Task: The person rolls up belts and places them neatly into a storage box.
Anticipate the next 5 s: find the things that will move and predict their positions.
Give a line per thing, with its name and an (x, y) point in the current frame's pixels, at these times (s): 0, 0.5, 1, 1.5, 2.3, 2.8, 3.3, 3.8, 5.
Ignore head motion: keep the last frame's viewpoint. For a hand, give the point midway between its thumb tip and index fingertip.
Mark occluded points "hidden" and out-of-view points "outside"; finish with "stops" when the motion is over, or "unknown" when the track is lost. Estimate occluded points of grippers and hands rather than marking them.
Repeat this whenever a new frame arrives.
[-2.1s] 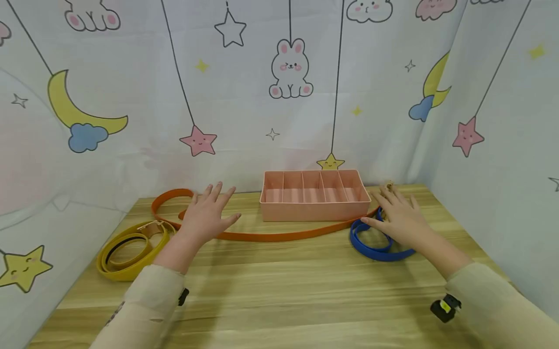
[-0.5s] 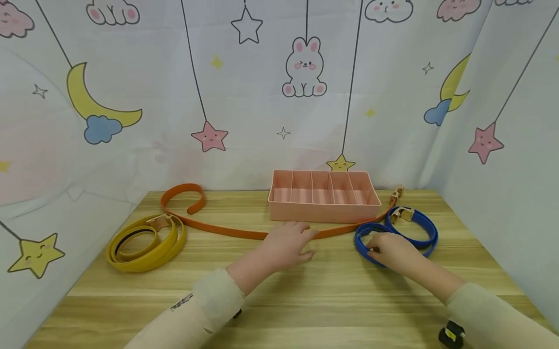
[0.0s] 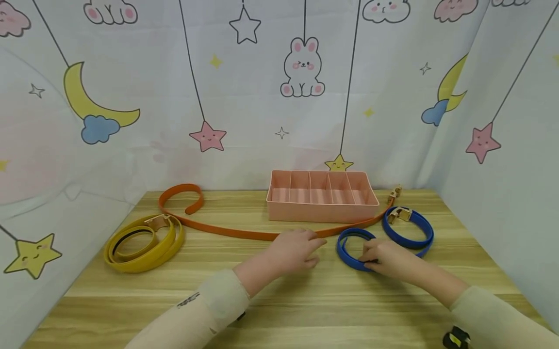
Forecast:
blue belt with gold buckle: (391, 237) (390, 237) (350, 270) (350, 275) (329, 280) (332, 283) (337, 283) (342, 283) (353, 270)
left hand: (316, 248) (325, 253) (318, 260) (314, 271) (319, 275) (309, 272) (302, 266) (287, 259) (276, 253)
right hand: (356, 263) (351, 267) (350, 265) (339, 270) (327, 277) (329, 279) (335, 279) (343, 277) (359, 265)

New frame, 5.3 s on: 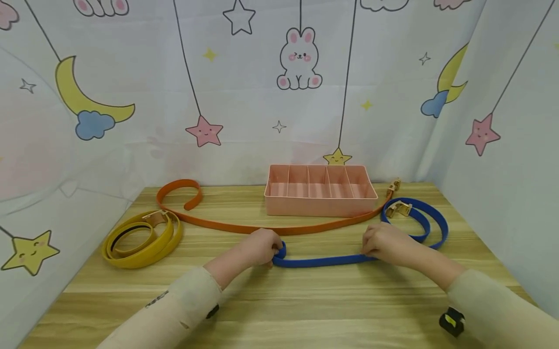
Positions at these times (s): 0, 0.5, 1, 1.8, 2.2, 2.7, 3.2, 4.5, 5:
blue belt with gold buckle: (351, 259) (351, 255) (335, 258) (379, 256) (377, 250) (372, 249) (384, 254) (396, 257) (305, 269)
left hand: (275, 250) (276, 264) (278, 263) (287, 267) (286, 265) (289, 248) (293, 245) (296, 245) (298, 249)
right hand: (357, 254) (353, 249) (334, 250) (296, 260) (296, 259) (296, 259) (297, 261) (298, 264) (303, 271)

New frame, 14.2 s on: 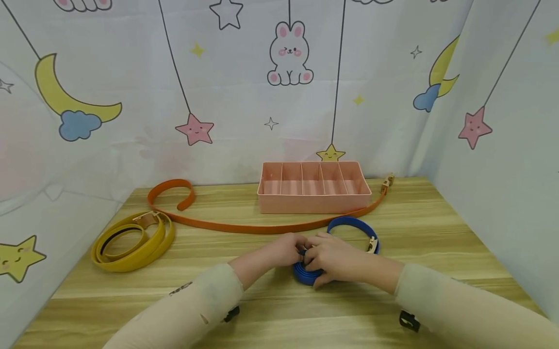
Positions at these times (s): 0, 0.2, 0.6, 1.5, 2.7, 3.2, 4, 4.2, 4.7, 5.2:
blue belt with gold buckle: (306, 273) (306, 276) (306, 274) (314, 275) (321, 270) (328, 271) (337, 264) (344, 265) (348, 263) (349, 261)
left hand: (302, 253) (304, 257) (305, 255) (313, 255) (316, 255) (321, 253) (335, 260) stops
right hand: (305, 278) (309, 280) (310, 279) (316, 277) (317, 278) (329, 279) (331, 276) (338, 266) (354, 265) (360, 236)

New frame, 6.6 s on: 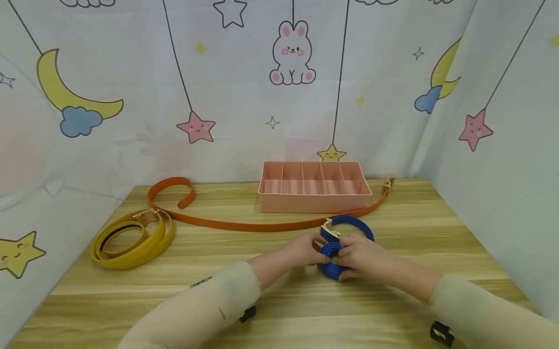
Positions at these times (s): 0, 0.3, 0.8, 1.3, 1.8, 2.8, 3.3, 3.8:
blue belt with gold buckle: (334, 257) (329, 258) (330, 267) (326, 264) (323, 264) stops
right hand: (331, 272) (323, 275) (333, 279) (328, 280) (320, 279) (322, 276) (320, 277) (326, 278)

